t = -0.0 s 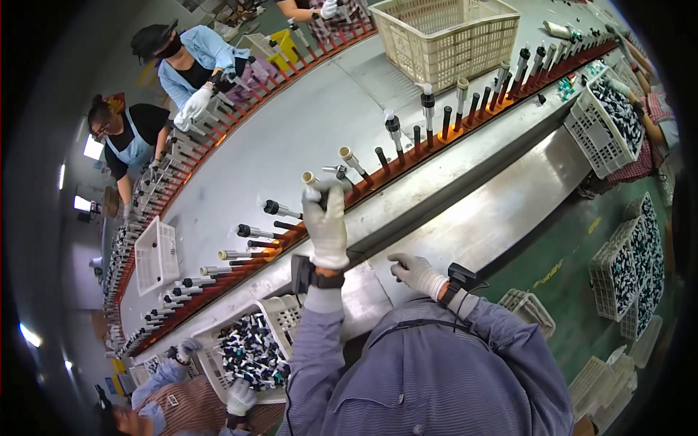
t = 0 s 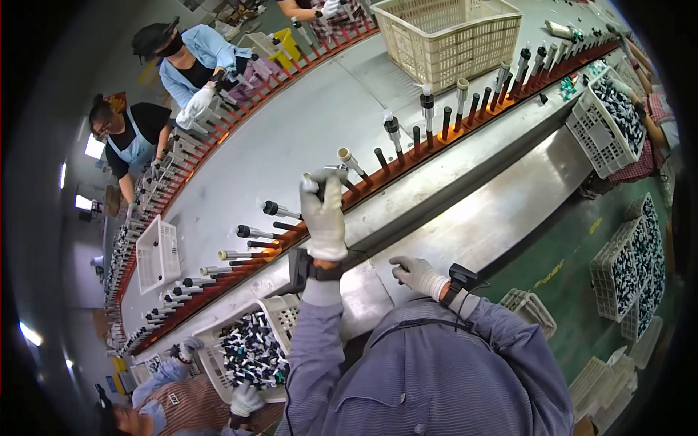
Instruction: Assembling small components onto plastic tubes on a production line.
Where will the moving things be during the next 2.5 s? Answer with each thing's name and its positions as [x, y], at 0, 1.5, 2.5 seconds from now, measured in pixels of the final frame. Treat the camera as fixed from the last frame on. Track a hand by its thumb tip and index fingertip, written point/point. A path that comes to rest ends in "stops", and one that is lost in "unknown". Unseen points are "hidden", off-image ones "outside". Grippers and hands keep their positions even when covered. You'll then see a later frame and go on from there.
small black pump component: [321, 190] [214, 239] [188, 268]
left hand: [331, 180]/[331, 178] [217, 233]/[220, 229] [187, 263]/[190, 261]
right hand: [396, 269]/[393, 262] [372, 287]/[374, 282] [352, 296]/[354, 291]

